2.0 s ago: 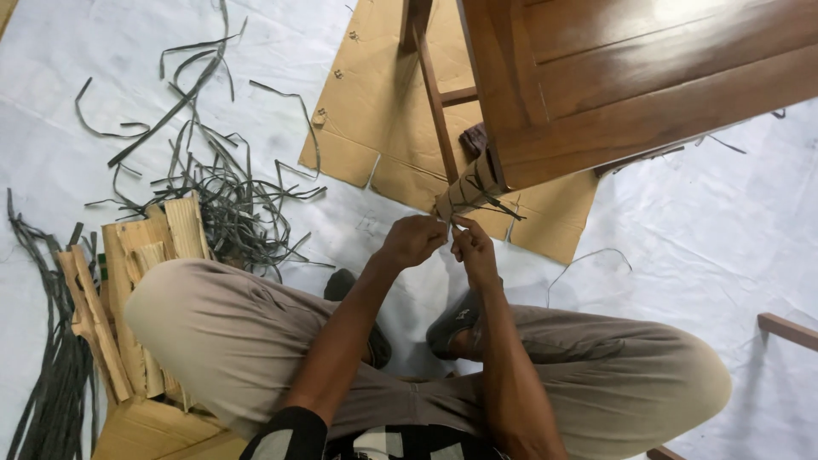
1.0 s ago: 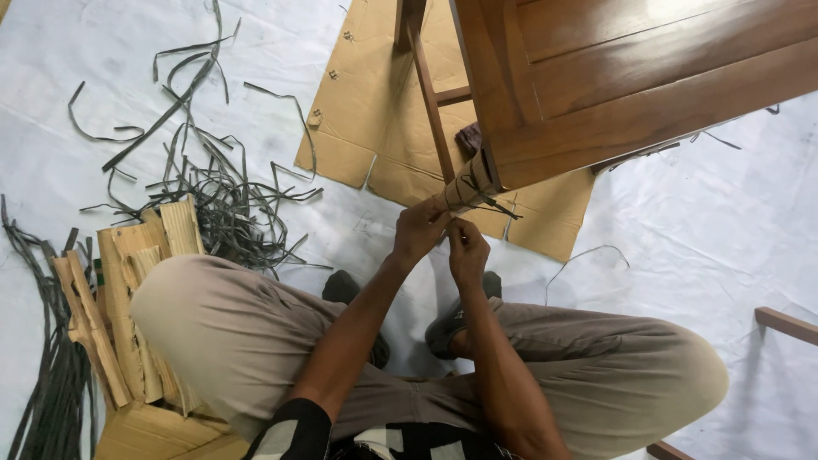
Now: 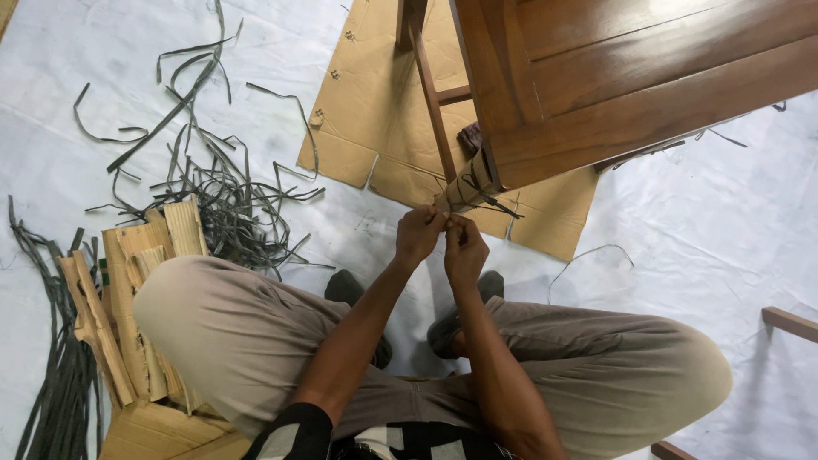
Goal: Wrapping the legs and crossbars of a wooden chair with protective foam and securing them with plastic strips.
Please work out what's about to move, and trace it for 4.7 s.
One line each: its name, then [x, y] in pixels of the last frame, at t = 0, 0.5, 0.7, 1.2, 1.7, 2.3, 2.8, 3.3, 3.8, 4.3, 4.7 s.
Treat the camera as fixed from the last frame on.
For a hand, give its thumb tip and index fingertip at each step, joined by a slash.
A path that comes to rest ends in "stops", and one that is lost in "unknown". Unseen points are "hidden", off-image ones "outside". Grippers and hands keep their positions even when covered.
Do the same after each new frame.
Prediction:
left hand: [446, 213]/[440, 225] [450, 213]/[446, 215] [452, 216]/[448, 216] [453, 214]/[450, 217] [443, 211]/[439, 212] [443, 217]/[443, 213] [440, 219]/[446, 213] [435, 203]/[434, 202] [438, 205]/[437, 199] [413, 232]/[411, 223] [367, 231]/[364, 228]
right hand: [453, 226]/[451, 220] [455, 226]/[455, 221] [454, 223]/[455, 219] [456, 224]/[456, 220] [455, 226]/[452, 218] [447, 225]/[445, 218] [453, 225]/[453, 218] [459, 229]/[459, 233] [465, 232]/[468, 233] [454, 241]/[454, 244] [482, 209]/[486, 210]

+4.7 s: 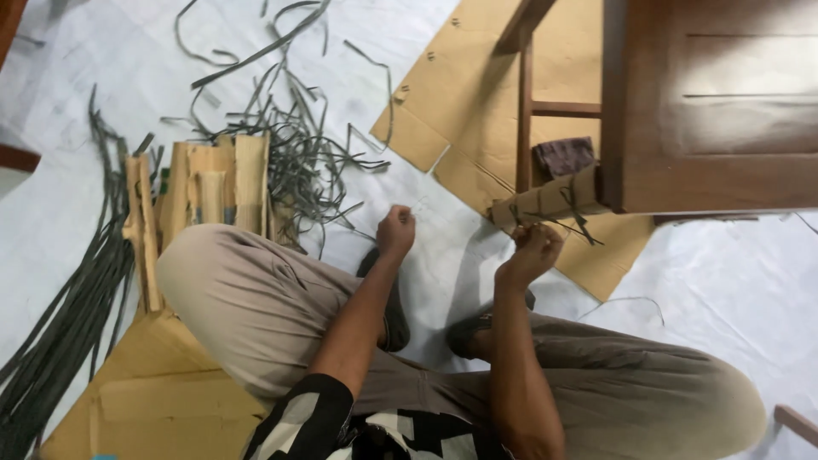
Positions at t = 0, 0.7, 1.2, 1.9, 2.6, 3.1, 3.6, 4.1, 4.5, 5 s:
black plastic strip: [358, 233] [353, 211] [419, 197] [467, 244] [522, 209] [492, 213] [491, 209] [502, 218] [509, 223] [491, 222]
left hand: [411, 217]/[409, 212] [353, 221]/[349, 208] [450, 252]/[448, 253] [467, 233]/[466, 239] [478, 192]/[475, 186] [477, 193]/[486, 187] [476, 205]/[468, 212] [494, 219]/[493, 225] [494, 226]/[484, 222] [490, 218]/[480, 222]
right hand: [542, 225]/[545, 227] [445, 230]/[446, 233] [462, 217]/[451, 219] [478, 251]/[476, 259] [562, 235]/[554, 240] [521, 203]/[517, 205] [512, 223]/[506, 224] [507, 234]/[503, 234] [509, 238]/[505, 238] [495, 243]/[493, 236]

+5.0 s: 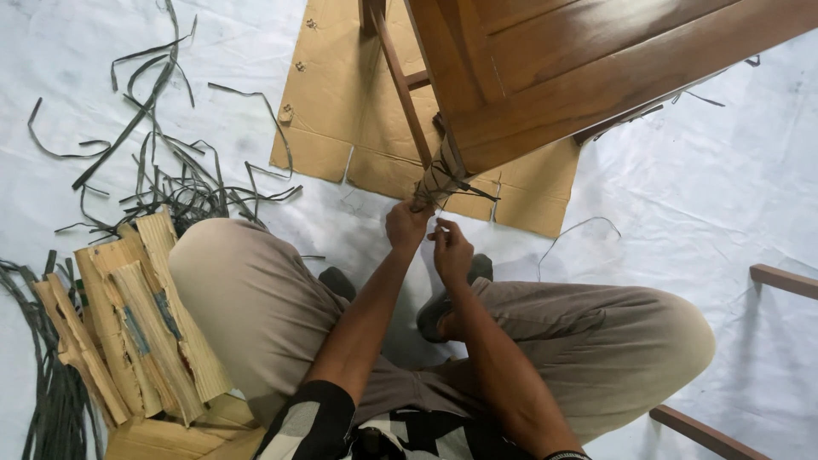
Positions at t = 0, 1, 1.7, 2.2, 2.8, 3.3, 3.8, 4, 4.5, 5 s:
left hand: [430, 206]/[423, 213] [431, 214]/[427, 217] [420, 223]/[425, 222] [413, 224]/[412, 223] [418, 212]/[418, 218] [409, 201]/[420, 208] [411, 200]/[420, 206] [416, 206]/[416, 208] [413, 215]/[411, 215] [405, 211]/[399, 217]
right hand: [441, 230]/[437, 223] [429, 232]/[425, 233] [421, 211]/[422, 214] [434, 219]/[431, 222] [427, 220]/[427, 222] [429, 217]/[427, 222] [424, 217]/[426, 215] [424, 218]/[422, 216] [430, 221]/[431, 216] [446, 213]/[450, 218]

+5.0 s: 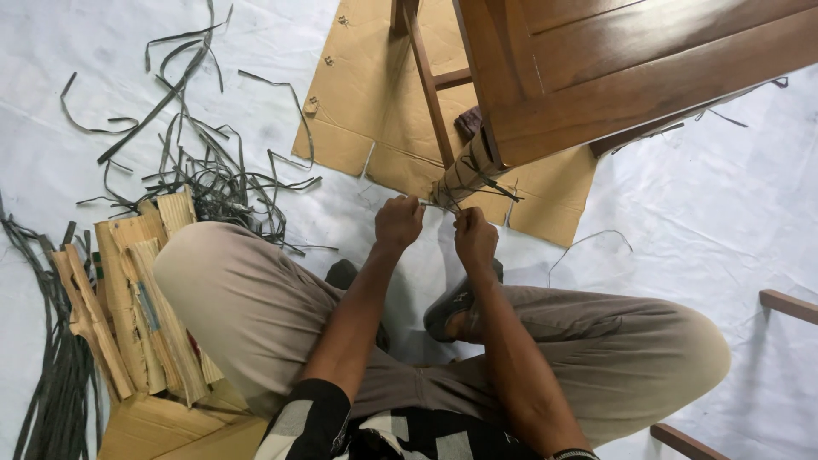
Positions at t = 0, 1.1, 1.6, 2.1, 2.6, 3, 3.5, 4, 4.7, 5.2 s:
black plastic strip: [442, 206] [440, 209] [439, 226] [441, 206] [445, 210] [443, 208] stops
left hand: [420, 209]/[413, 214] [426, 223]/[423, 227] [446, 227]/[440, 234] [439, 206]/[437, 212] [438, 207]/[435, 215] [435, 207]/[434, 213] [436, 212]/[434, 213] [434, 210]/[434, 209] [427, 189]/[427, 188] [427, 188]/[427, 189]
right hand: [461, 214]/[464, 218] [458, 222]/[454, 213] [451, 223]/[446, 213] [443, 219]/[444, 217] [447, 217]/[453, 214] [446, 219]/[446, 215] [445, 220]/[441, 216] [445, 221]/[443, 218] [456, 220]/[460, 226] [460, 227]/[463, 230]

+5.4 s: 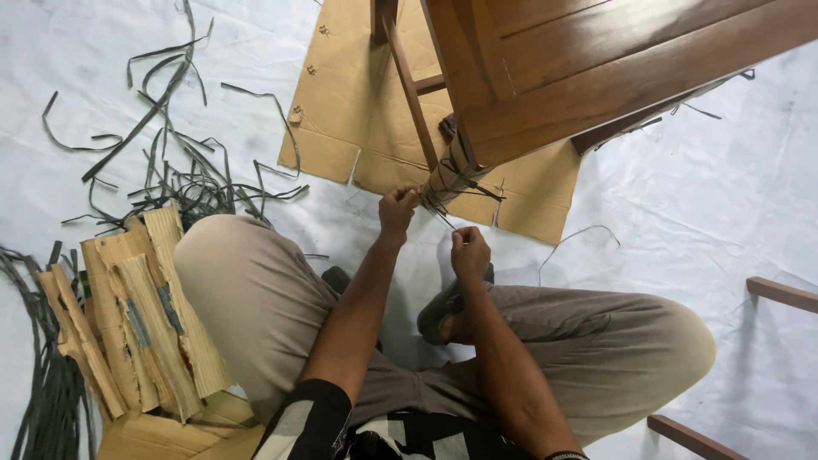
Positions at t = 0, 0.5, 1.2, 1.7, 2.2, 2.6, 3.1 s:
wooden chair: [583, 54] [583, 54] [651, 28] outside outside outside outside
large flat cardboard sheet: [409, 119] [409, 119] [409, 119] [469, 81] [489, 76] [477, 89] [410, 130]
dark purple cloth: [447, 125] [447, 125] [447, 125] [498, 116] [522, 109] [527, 116] [516, 123]
cardboard sleeve: [449, 175] [449, 175] [449, 175] [495, 174] [516, 169] [532, 176] [557, 179]
left hand: [416, 192]/[416, 193] [420, 140]/[425, 146] outside outside outside outside [465, 25]/[442, 28]
right hand: [456, 234]/[460, 235] [545, 176]/[550, 162] [560, 138]/[581, 117] [615, 120]/[627, 93] [647, 111]/[655, 81] [661, 109]/[665, 73] [685, 71]/[681, 52]

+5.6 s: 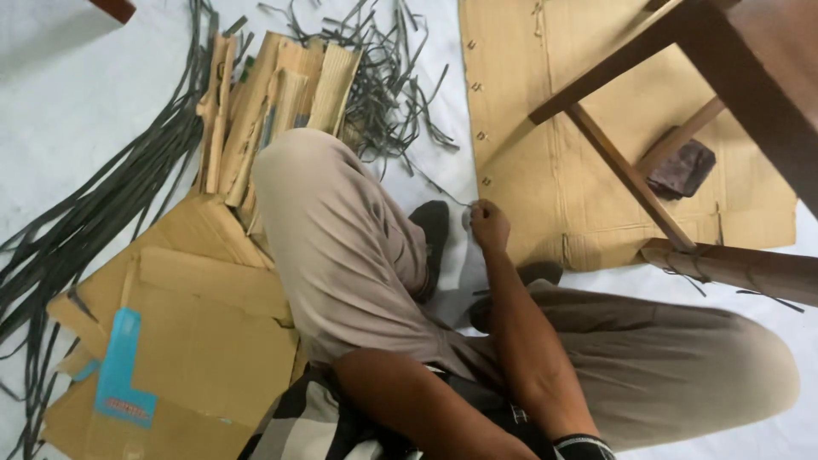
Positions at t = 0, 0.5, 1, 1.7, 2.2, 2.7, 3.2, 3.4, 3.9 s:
curled cardboard piece: [289, 102] [289, 102] [289, 102] [304, 132] [295, 119] [469, 114] [543, 219] [578, 234] [650, 273]
right hand: [476, 209]/[474, 207] [471, 210]/[469, 210] [464, 212]/[464, 212] [464, 215]/[464, 214] [462, 214]/[462, 213] [472, 197]/[472, 194] [549, 217]/[529, 213] [574, 228]/[561, 231] [617, 272]/[610, 271]

